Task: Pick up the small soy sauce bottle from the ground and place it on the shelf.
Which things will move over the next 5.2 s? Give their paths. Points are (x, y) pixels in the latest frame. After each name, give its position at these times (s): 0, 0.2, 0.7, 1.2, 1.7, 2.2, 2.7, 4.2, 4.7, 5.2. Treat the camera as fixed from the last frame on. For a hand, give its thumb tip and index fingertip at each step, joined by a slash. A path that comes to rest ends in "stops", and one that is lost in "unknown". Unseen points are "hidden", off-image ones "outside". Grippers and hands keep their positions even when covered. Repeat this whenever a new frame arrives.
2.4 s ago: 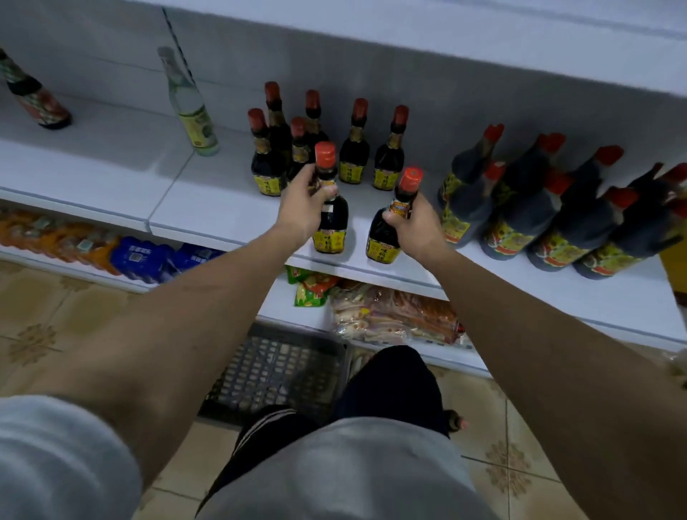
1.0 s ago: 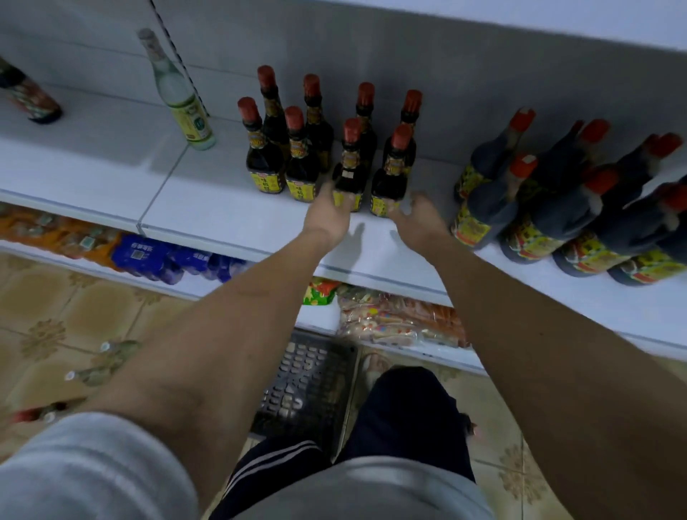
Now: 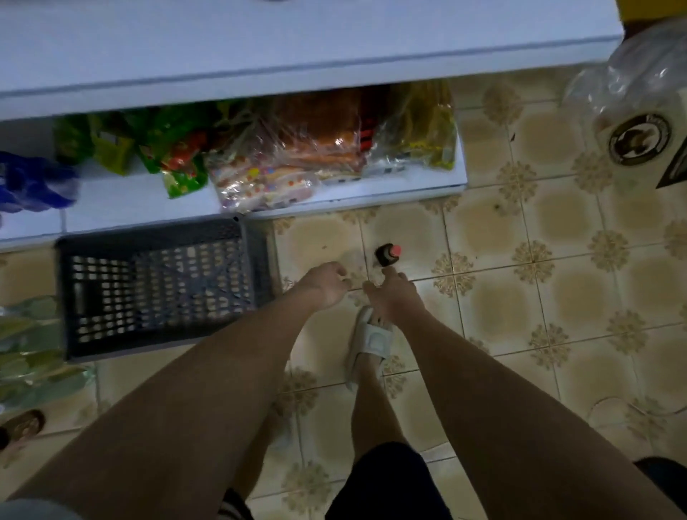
small yellow-label soy sauce bottle: (388, 254) (388, 254) (393, 252) (381, 252) (307, 205) (14, 81) outside outside outside outside
left hand: (355, 276)/(349, 270) (386, 270)/(384, 263) (394, 265)/(395, 248) (385, 244)/(381, 239) (302, 156)/(302, 162) outside outside outside outside unknown
right hand: (371, 279)/(390, 268) (408, 267)/(416, 262) (405, 260)/(398, 249) (394, 270)/(401, 244) (303, 251)/(322, 212) (2, 165)/(51, 99) outside outside outside unknown

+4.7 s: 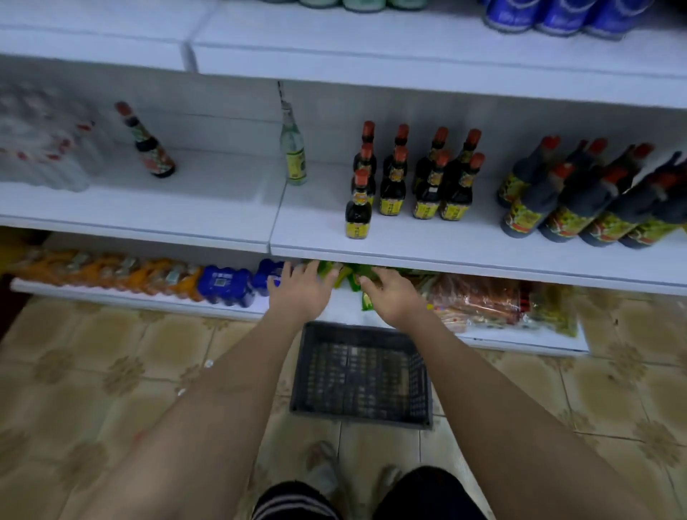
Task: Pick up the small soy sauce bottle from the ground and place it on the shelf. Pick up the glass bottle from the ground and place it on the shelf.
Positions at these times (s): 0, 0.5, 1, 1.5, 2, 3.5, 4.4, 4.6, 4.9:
small orange-label soy sauce bottle: hidden (142, 479) (142, 479) (142, 479) (142, 479) (63, 497) outside outside outside
small orange-label soy sauce bottle: hidden hidden hidden (175, 473) (175, 473) (107, 483) (3, 389) outside outside
left hand: (334, 270)/(317, 261) (247, 431)/(226, 403) outside outside outside (65, 498)/(60, 486) outside outside outside
right hand: (360, 278)/(370, 270) (274, 423)/(294, 390) outside/(160, 494) outside outside/(113, 513) (97, 486)/(109, 479) outside outside outside

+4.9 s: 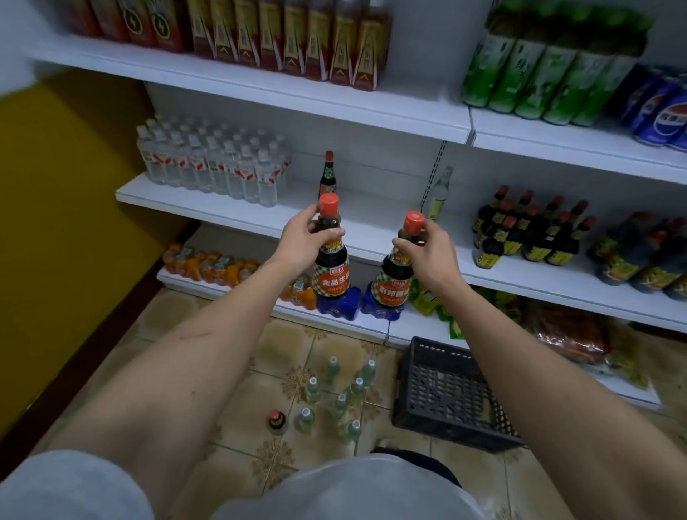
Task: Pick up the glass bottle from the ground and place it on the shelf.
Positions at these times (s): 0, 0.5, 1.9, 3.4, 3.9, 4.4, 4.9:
small orange-label soy sauce bottle: (330, 253) (342, 233) (351, 183) hidden hidden hidden hidden
small orange-label soy sauce bottle: (397, 267) (389, 237) (378, 190) hidden hidden hidden hidden
small orange-label soy sauce bottle: (277, 419) (277, 419) hidden hidden (276, 408) (275, 405) (268, 337)
left hand: (341, 229)/(335, 209) (356, 211)/(347, 194) (359, 172)/(356, 167) (297, 370)/(295, 356) (278, 417)/(275, 404) (278, 412)/(277, 403) (270, 334)/(273, 328)
right hand: (393, 236)/(405, 227) (387, 208)/(397, 198) (381, 177)/(387, 170) (325, 353)/(324, 353) (283, 416)/(280, 407) (286, 429)/(281, 419) (269, 374)/(285, 348)

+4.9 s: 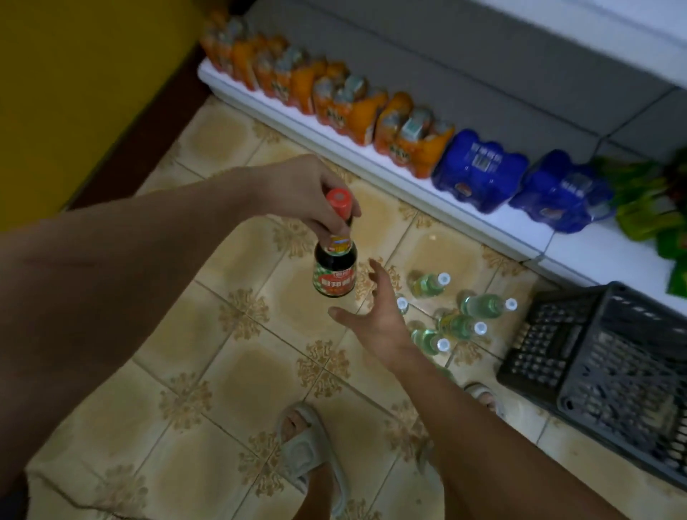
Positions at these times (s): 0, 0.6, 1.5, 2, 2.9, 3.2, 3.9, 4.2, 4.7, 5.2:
small orange-label soy sauce bottle: (336, 252) outside outside outside outside stops
left hand: (344, 235)/(353, 219) outside outside outside outside outside outside outside (457, 298)/(462, 293) (440, 360)/(439, 327)
right hand: (329, 308)/(370, 259) (537, 41)/outside outside outside outside outside outside outside (544, 309)/(538, 315) (469, 405)/(463, 368)

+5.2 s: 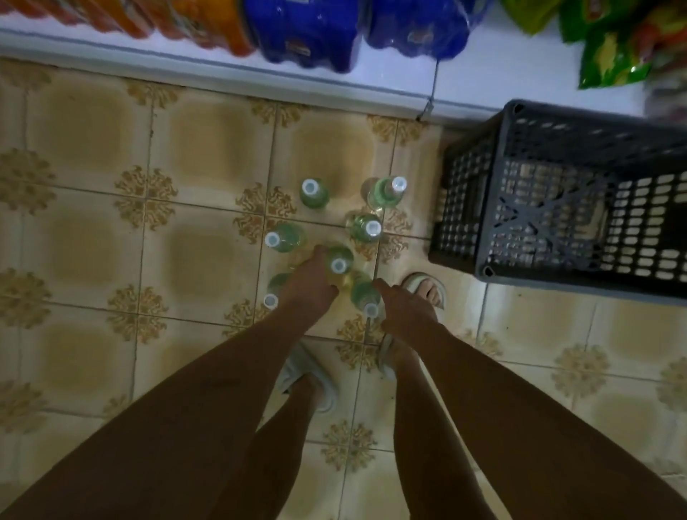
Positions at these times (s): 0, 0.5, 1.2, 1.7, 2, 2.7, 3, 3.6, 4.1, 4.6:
clear glass bottle with white cap: (339, 261) (340, 260) (336, 262) (342, 386) hidden hidden hidden hidden hidden hidden
clear glass bottle with white cap: (365, 297) (363, 295) (376, 295) outside hidden hidden hidden hidden hidden hidden
left hand: (336, 288)/(325, 248) (351, 275)/(343, 252) (349, 265)/(332, 256) unknown
right hand: (387, 317)/(372, 279) (362, 314)/(364, 283) (370, 309)/(378, 284) outside unknown

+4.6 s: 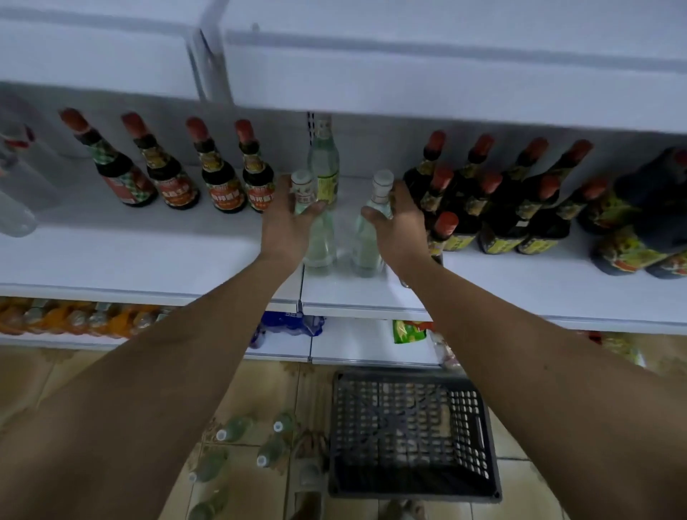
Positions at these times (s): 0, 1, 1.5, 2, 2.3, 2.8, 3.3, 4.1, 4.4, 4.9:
clear glass bottle with white cap: (315, 227) (320, 222) (320, 222) (320, 222) (320, 222) (320, 222) (320, 222) (385, 165) stops
clear glass bottle with white cap: (371, 228) (366, 206) (372, 167) (356, 156) (345, 140) (344, 136) (344, 150) stops
clear glass bottle with yellow label: (323, 161) (323, 161) (316, 153) (309, 145) (297, 152) (296, 152) (301, 157) stops
left hand: (323, 204)/(306, 185) (298, 171)/(284, 157) unknown
right hand: (365, 208)/(379, 190) (350, 227)/(369, 195) (351, 190)/(372, 162) (338, 182)/(357, 152) (327, 175)/(343, 147) (314, 169)/(338, 147) (327, 255)/(328, 215) (364, 184)/(389, 168) (360, 187)/(391, 174) (291, 454)/(288, 446)

